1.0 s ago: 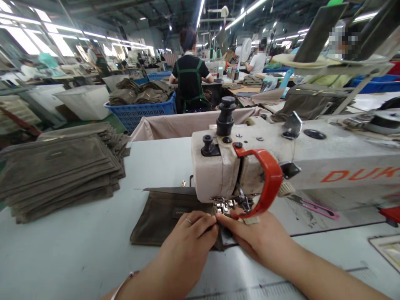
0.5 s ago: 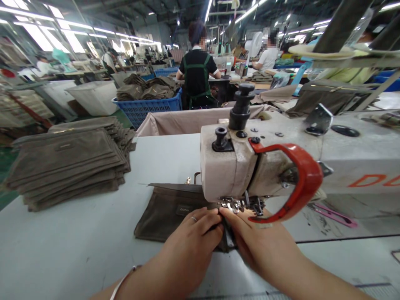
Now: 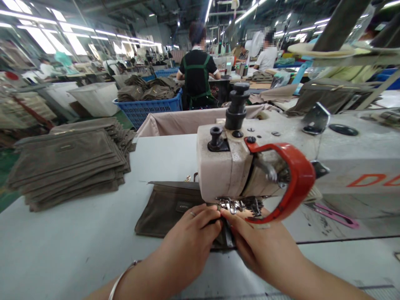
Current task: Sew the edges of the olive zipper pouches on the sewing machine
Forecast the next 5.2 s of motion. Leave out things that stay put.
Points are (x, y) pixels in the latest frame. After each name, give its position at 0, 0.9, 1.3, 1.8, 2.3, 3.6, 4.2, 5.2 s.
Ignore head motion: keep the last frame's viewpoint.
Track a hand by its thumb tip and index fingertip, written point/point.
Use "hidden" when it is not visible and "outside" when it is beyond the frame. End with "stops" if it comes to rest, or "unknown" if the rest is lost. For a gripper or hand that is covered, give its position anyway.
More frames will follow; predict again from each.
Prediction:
olive zipper pouch: (181, 210) (181, 207) (182, 208) (182, 204) (179, 187) (207, 275) (210, 277) (202, 274)
left hand: (213, 232)/(227, 228) (218, 238)/(228, 234) (217, 239)/(227, 236) (218, 233)/(224, 234) (214, 207)/(219, 208) (181, 256)/(168, 234) (176, 256)/(166, 222) outside
right hand: (238, 229)/(222, 211) (239, 248)/(226, 243) (239, 251)/(227, 247) (243, 250)/(222, 236) (235, 233)/(222, 217) (239, 252)/(230, 245) (238, 292)/(244, 277) outside

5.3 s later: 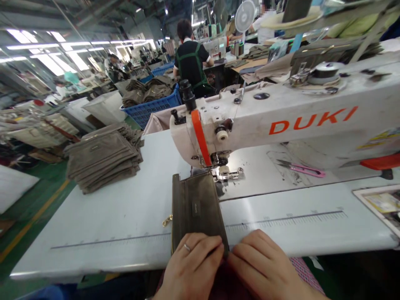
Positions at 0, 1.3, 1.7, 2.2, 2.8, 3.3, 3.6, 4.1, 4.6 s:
olive zipper pouch: (198, 215) (195, 195) (192, 181) (189, 169) (183, 158) (171, 187) (180, 196) (184, 204) (184, 194)
left hand: (218, 258)/(228, 251) (215, 227)/(219, 227) (211, 213)/(218, 209) (209, 193)/(214, 191) (206, 177)/(212, 174) (208, 183)/(212, 184) (206, 224)/(210, 201) (215, 222)/(221, 209) (214, 208)/(221, 199)

